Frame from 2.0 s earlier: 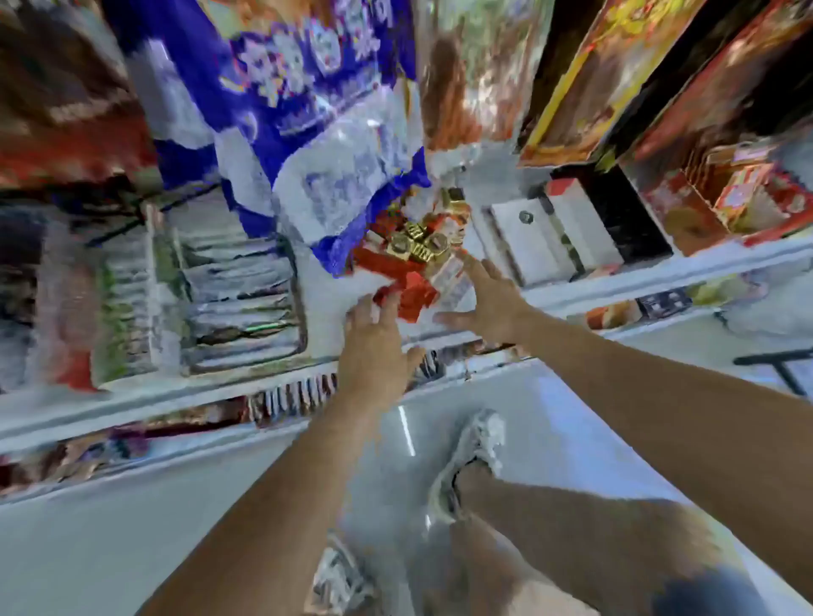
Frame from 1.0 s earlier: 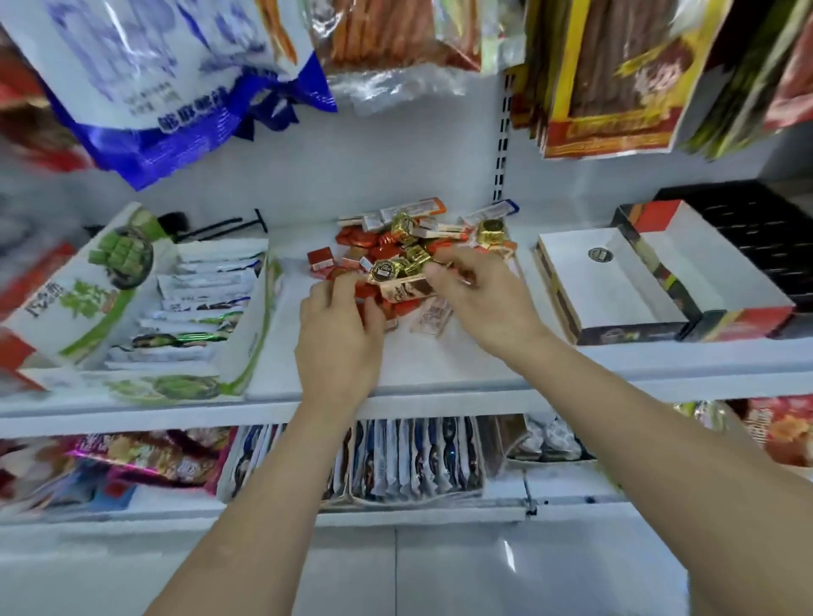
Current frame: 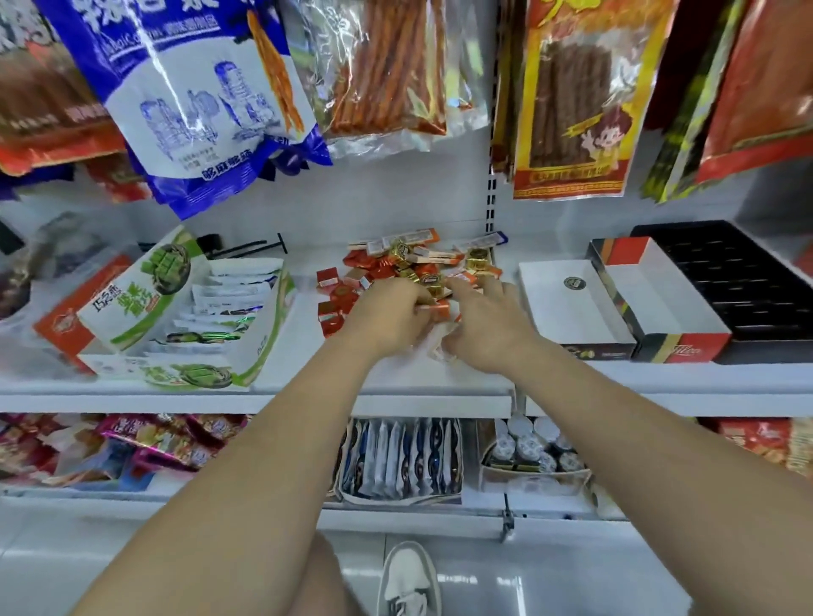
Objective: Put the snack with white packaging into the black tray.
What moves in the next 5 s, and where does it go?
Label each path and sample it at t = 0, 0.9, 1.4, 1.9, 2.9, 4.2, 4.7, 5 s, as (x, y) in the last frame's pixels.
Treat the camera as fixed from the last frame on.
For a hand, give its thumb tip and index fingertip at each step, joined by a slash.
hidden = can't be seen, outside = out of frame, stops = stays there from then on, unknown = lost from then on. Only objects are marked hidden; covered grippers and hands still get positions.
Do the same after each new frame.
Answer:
bunch of white and orange snack bars: (440, 315) (436, 334) (449, 293) (488, 284) (474, 264) outside (706, 265) (718, 269)
left hand: (429, 309)/(428, 320) (429, 335)/(412, 335) (446, 268)/(448, 289) (465, 246)/(467, 260) (451, 241)/(448, 241) (790, 359)/(773, 314) (759, 319)/(729, 302) (716, 288)/(700, 249)
right hand: (448, 333)/(448, 275) (429, 374)/(449, 330) (458, 298)/(459, 273) (477, 270)/(471, 268) (483, 233)/(460, 249) outside (704, 293)/(688, 257) (696, 294)/(695, 245)

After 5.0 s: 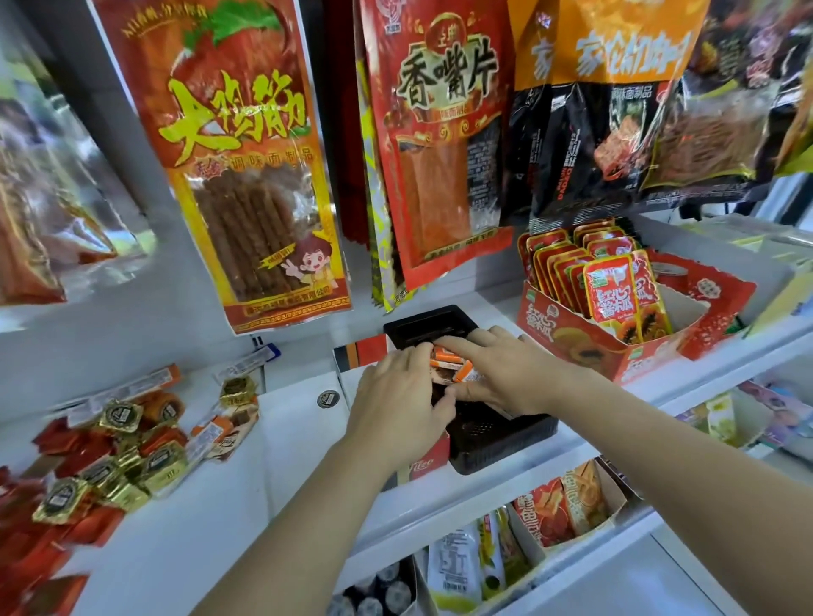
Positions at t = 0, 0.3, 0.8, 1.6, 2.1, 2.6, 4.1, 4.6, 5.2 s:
bunch of white and orange snack bars: (451, 365) (466, 370) (476, 373) (492, 377) stops
bunch of white snack bars with orange and blue ends: (218, 429) (218, 429) (218, 429) (218, 429) (218, 429) (219, 434) (242, 422) (203, 420) (199, 386)
shallow white cardboard box with dark sides: (302, 432) (302, 432) (302, 432) (284, 481) (251, 486) (255, 494) (289, 507) stops
left hand: (454, 383)/(436, 345) (447, 369)/(444, 349) (376, 368)/(390, 355) (213, 360)/(227, 362) (228, 379)/(218, 376) (213, 431)/(208, 413) (224, 455)/(198, 451) (138, 402)/(141, 396) (71, 379)/(95, 361)
right hand: (444, 388)/(437, 335) (452, 389)/(455, 325) (392, 353)/(400, 309) (272, 428)/(266, 380) (266, 413)/(251, 384) (254, 416)/(211, 375) (237, 442)/(208, 398) (198, 429)/(211, 421) (184, 407)/(179, 376)

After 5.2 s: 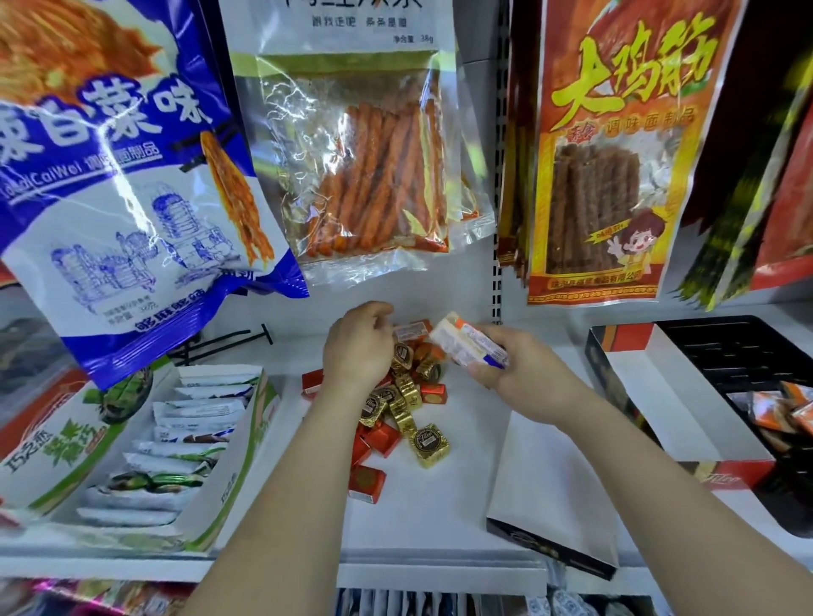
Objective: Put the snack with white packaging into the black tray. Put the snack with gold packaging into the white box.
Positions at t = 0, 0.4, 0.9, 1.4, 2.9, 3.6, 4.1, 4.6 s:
bunch of white snack bars with orange and blue ends: (469, 344) (475, 360) (466, 341) (663, 414) (747, 363) stops
shallow white cardboard box with dark sides: (556, 489) (556, 489) (556, 489) (556, 489) (556, 489) (537, 483) (526, 482) (526, 482)
left hand: (381, 316)/(391, 304) (399, 341)/(396, 336) (424, 357)/(435, 340) (693, 444)/(696, 384) (612, 394)/(630, 373) (552, 439)/(486, 441) (339, 449)/(344, 422) (341, 452)/(339, 448)
right hand: (466, 361)/(458, 332) (487, 374)/(481, 345) (465, 367)/(460, 334) (669, 446)/(639, 400) (662, 416)/(650, 355) (604, 439)/(587, 418) (422, 487)/(407, 428) (413, 451)/(406, 413)

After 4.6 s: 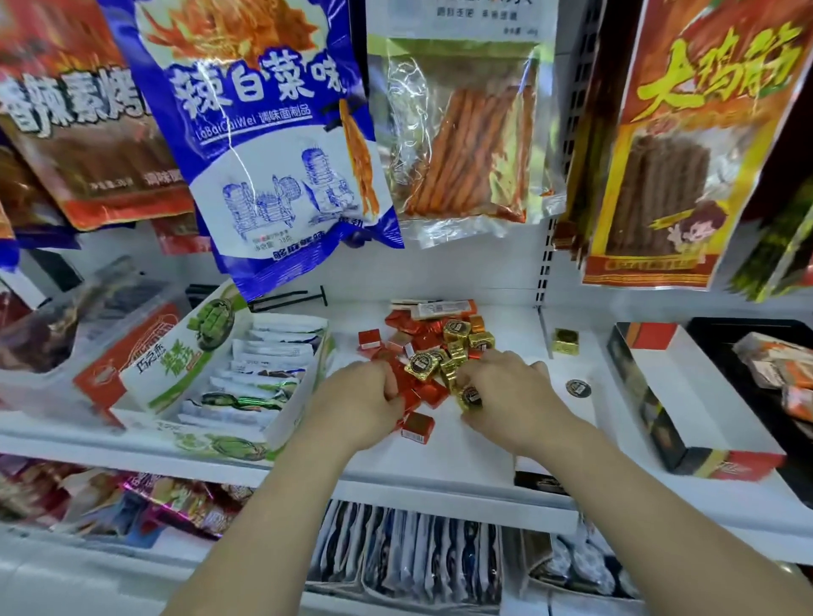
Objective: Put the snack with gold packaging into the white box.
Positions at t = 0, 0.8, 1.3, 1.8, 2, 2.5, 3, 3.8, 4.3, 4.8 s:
handful of gold-wrapped chocolates: (445, 368) (495, 352) (501, 343) (538, 351) (527, 355) (527, 357) (518, 346) (702, 387) (698, 424) (699, 407)
left hand: (398, 397)/(396, 394) (467, 360)/(473, 341) (482, 327)/(497, 331) (461, 359)/(471, 341) (467, 366)/(479, 340) (478, 372)/(482, 327) (513, 318)/(504, 324) (701, 361)/(673, 358) (687, 359)/(693, 360) (604, 343)/(624, 352)
right hand: (462, 405)/(457, 372) (507, 321)/(497, 327) (477, 361)/(472, 329) (519, 365)/(537, 322) (508, 369)/(529, 325) (515, 371)/(521, 332) (536, 313)/(517, 324) (721, 410)/(741, 417) (720, 410)/(721, 402) (724, 367)/(709, 369)

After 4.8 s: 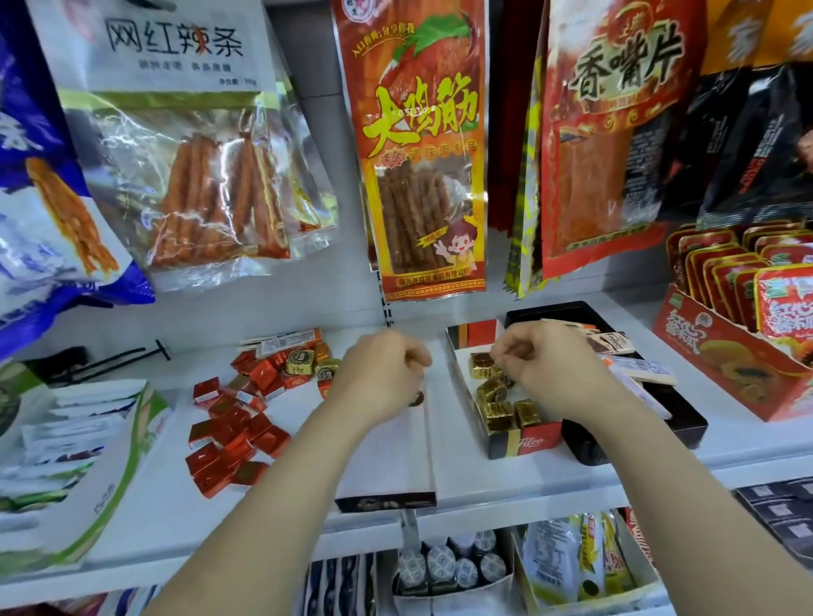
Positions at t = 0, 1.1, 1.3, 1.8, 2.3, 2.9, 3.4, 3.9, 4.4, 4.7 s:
few gold-wrapped chocolates: (309, 365) (309, 365) (309, 365) (324, 388) (324, 390) (335, 383) (321, 367) (435, 394) (490, 377) (497, 391)
single gold-wrapped chocolate: (406, 354) (406, 354) (406, 354) hidden hidden (381, 355) (348, 353) (491, 328) (508, 346) (505, 342)
left hand: (412, 354)/(433, 358) (243, 473)/(243, 425) (245, 470)/(226, 434) (298, 391)/(320, 342) (319, 395)/(332, 368) (331, 405)/(332, 359) (325, 381)/(317, 358) (454, 363)/(442, 340) (496, 381)/(503, 352) (493, 372)/(503, 372)
right hand: (503, 357)/(491, 361) (330, 399)/(316, 399) (307, 391)/(308, 371) (338, 359)/(329, 334) (382, 362)/(377, 343) (373, 355)/(378, 350) (341, 356)/(340, 348) (467, 343)/(467, 337) (499, 357)/(484, 336) (501, 364)/(487, 322)

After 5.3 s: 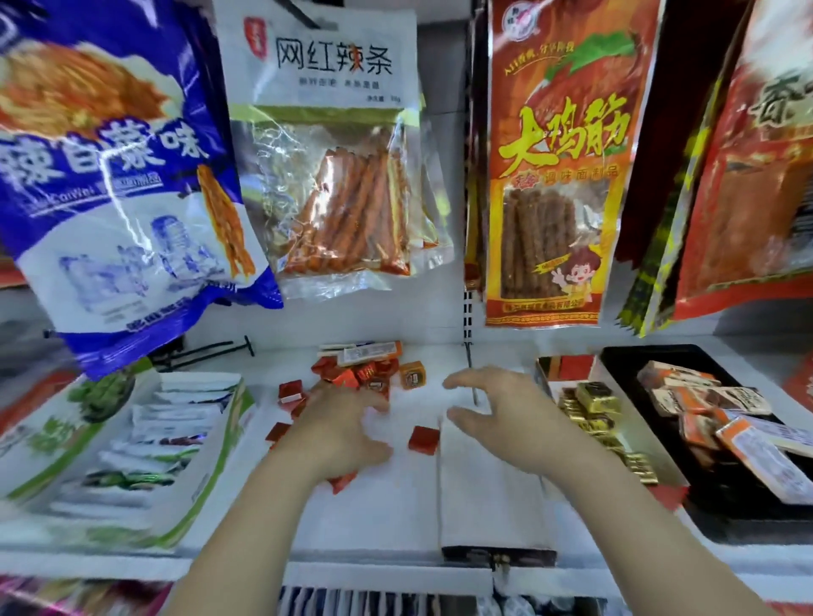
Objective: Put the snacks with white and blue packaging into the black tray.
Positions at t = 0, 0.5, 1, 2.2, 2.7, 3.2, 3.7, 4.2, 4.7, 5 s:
bunch of white and blue snack bars: (365, 352) (365, 352) (365, 352) (380, 349) (398, 376) (420, 358) (432, 348) (402, 368) (442, 383) (530, 419)
left hand: (394, 445)/(391, 401) (266, 429)/(296, 404) (268, 444)/(316, 402) (367, 359)/(372, 337) (387, 384)/(396, 376) (362, 366)/(383, 350) (349, 356)/(372, 353) (395, 368)/(394, 346) (438, 377)/(427, 347) (536, 414)/(528, 385)
right hand: (446, 402)/(438, 374) (390, 440)/(360, 425) (398, 395)/(382, 356) (395, 376)/(388, 355) (397, 385)/(383, 355) (427, 370)/(426, 359) (430, 365)/(422, 362) (410, 361)/(391, 356) (433, 376)/(416, 379) (519, 437)/(509, 421)

